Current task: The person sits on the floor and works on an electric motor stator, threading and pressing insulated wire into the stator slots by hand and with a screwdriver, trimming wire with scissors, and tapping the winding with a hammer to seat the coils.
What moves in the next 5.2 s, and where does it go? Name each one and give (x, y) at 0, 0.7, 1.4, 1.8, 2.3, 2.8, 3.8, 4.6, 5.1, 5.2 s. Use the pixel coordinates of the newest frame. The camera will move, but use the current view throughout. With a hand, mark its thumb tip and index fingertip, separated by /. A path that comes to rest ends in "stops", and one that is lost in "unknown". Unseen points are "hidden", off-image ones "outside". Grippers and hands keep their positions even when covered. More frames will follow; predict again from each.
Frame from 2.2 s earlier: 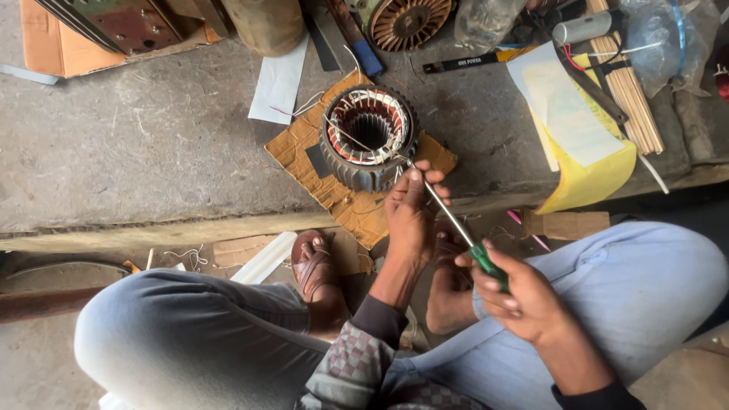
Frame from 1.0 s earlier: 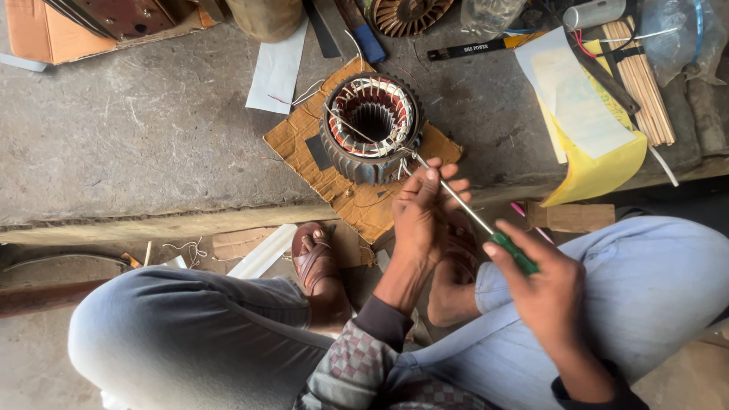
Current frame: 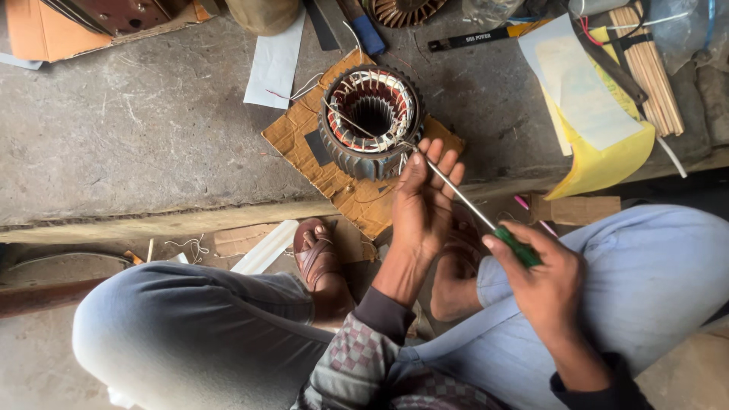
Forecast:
green-handled screwdriver: (478, 213) (480, 220) (477, 225) (513, 213) (520, 91) (493, 103) (446, 106) stops
left hand: (416, 161)/(425, 146) (414, 158)/(424, 144) (413, 152)/(424, 148) (412, 148)/(423, 149) (412, 146)/(421, 147) (409, 153)/(418, 155) (417, 147)/(428, 151) (420, 140)/(427, 141) (419, 148)/(429, 147) (421, 149)/(428, 150)
right hand: (491, 240)/(500, 229) (491, 244)/(489, 230) (487, 255)/(494, 239) (528, 238)/(533, 223) (530, 112)/(541, 98) (499, 135)/(508, 109) (504, 107)/(512, 85) (511, 108)/(517, 89) (513, 113)/(518, 96) (514, 114)/(518, 97)

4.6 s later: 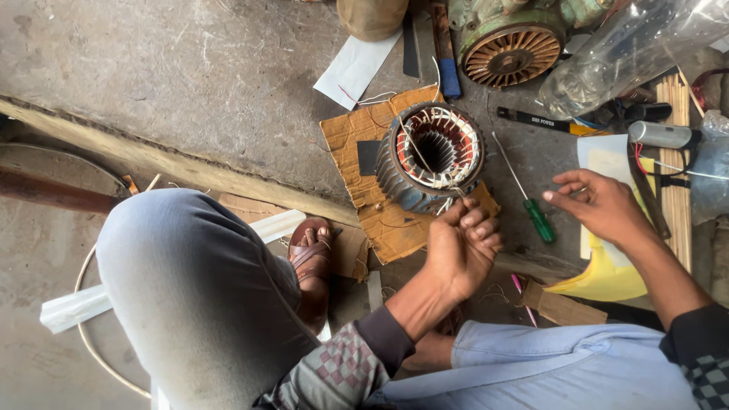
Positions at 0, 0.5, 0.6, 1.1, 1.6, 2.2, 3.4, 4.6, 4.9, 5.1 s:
thin stator lead wire: (459, 192) (461, 194) (461, 195) (467, 207) (462, 196) (465, 191) (478, 218) (459, 209) stops
left hand: (463, 195)/(471, 198) (459, 201)/(470, 204) (460, 203)/(468, 207) (471, 217)/(479, 223) (483, 233)/(491, 235) (486, 238)/(492, 242) (466, 229)/(467, 226) (450, 226)/(443, 233) (456, 231)/(444, 234) (456, 231)/(445, 229)
right hand: (548, 199)/(558, 184) (548, 204)/(556, 190) (548, 205)/(555, 191) (511, 206)/(509, 190) (466, 200)/(479, 203) (469, 198)/(478, 194) (488, 225)/(491, 212) (461, 214)/(467, 206) (466, 213)/(465, 209) (470, 210)/(462, 212)

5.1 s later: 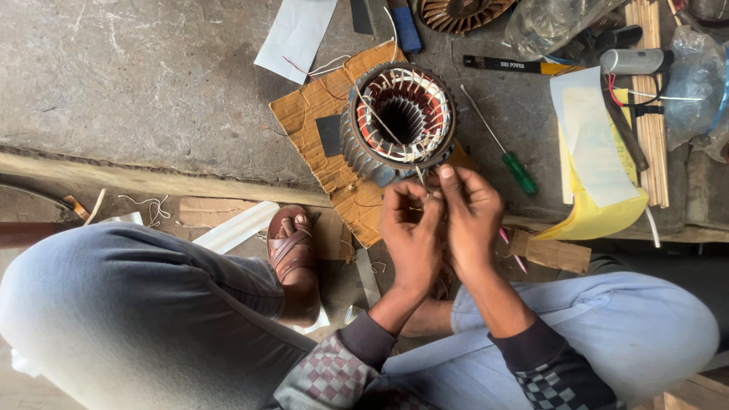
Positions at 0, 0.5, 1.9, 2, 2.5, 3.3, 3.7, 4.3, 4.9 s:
left hand: (435, 197)/(423, 197) (421, 191)/(427, 186) (431, 190)/(438, 172) (431, 190)/(438, 172) (434, 195)/(438, 176) (437, 195)/(438, 172) (430, 194)/(434, 176) (417, 192)/(428, 182) (415, 192)/(427, 185)

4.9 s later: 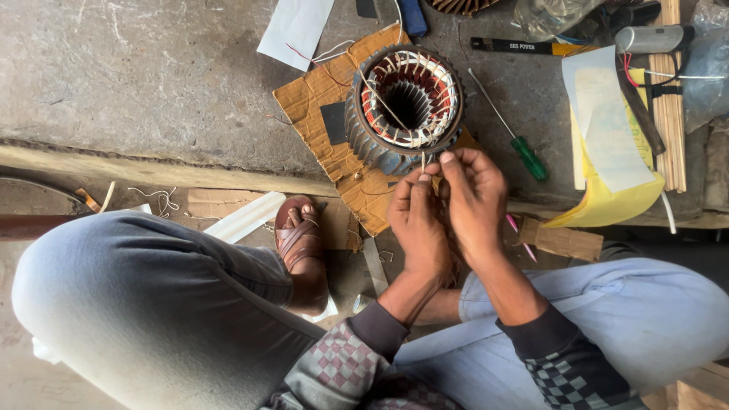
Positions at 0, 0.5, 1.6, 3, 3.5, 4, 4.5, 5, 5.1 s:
thin stator lead wire: (439, 157) (445, 153) (443, 153) (439, 151) (429, 152) (436, 143) (438, 144) (433, 118) (434, 114)
left hand: (423, 178)/(435, 171) (404, 175)/(428, 187) (401, 173)/(422, 192) (431, 173)/(405, 166) (426, 158)/(411, 156) (437, 111)/(425, 111) (397, 128)/(393, 127) (411, 135)/(401, 142) (413, 132)/(408, 137)
right hand: (451, 156)/(444, 162) (456, 152)/(440, 176) (453, 154)/(440, 175) (449, 149)/(439, 164) (435, 151)/(439, 154) (429, 148)/(440, 149) (434, 152)/(441, 154) (436, 135)/(436, 128) (434, 131)/(434, 128)

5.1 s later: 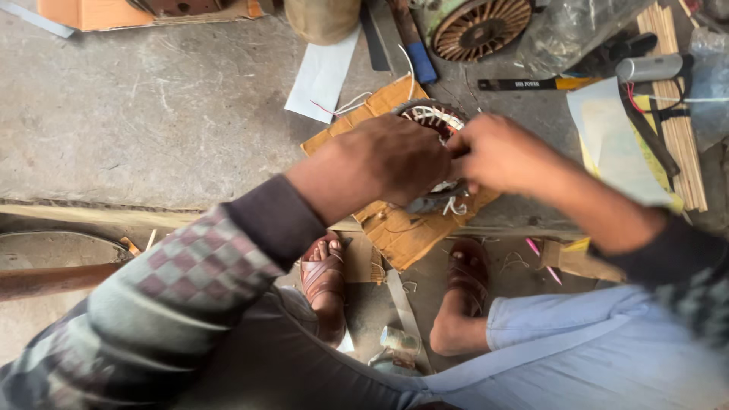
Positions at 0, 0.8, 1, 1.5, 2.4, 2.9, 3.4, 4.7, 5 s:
thin stator lead wire: (450, 157) (421, 163) (425, 163) (424, 159) (421, 154) (443, 116) (456, 187) (452, 198) (423, 175)
left hand: (432, 177)/(428, 180) (401, 139)/(413, 128) (400, 151)/(417, 132) (396, 158)/(404, 134) (404, 146)/(405, 128) (422, 148)/(418, 130) (428, 149)/(422, 138) (436, 132)/(442, 108) (429, 147)/(404, 149)
right hand: (451, 171)/(450, 168) (442, 174)/(442, 151) (451, 162)/(452, 151) (447, 153)/(443, 146) (439, 165)/(444, 160) (448, 125)/(447, 126) (473, 212)/(474, 210) (468, 218)/(462, 216) (464, 163)/(448, 178)

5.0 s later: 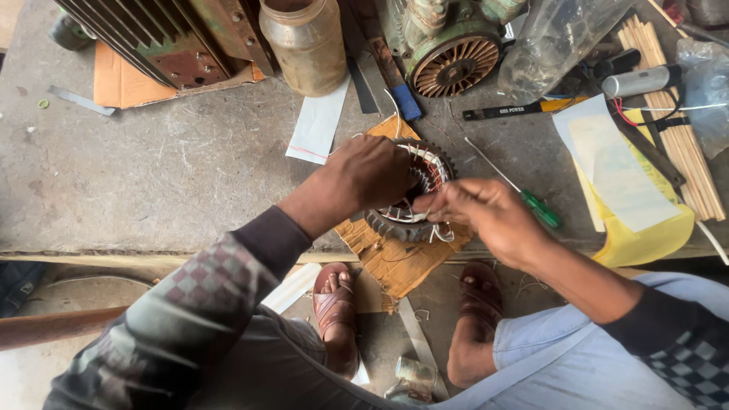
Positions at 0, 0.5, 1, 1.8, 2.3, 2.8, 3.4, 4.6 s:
thin stator lead wire: (412, 207) (433, 210) (439, 214) (440, 216) (443, 218) (424, 215) (420, 211) hidden
left hand: (416, 180)/(394, 184) (399, 170)/(379, 178) (388, 137)/(370, 133) (421, 130)/(420, 126) (408, 178)/(415, 175) (408, 177)/(402, 183) (422, 193)/(418, 189) (406, 181)/(395, 209)
right hand: (448, 193)/(434, 208) (452, 192)/(459, 218) (464, 204)/(461, 210) (442, 222)/(454, 223) (451, 216)/(455, 223) (431, 224)/(445, 222) (428, 221)/(428, 220) (410, 209)/(402, 164)

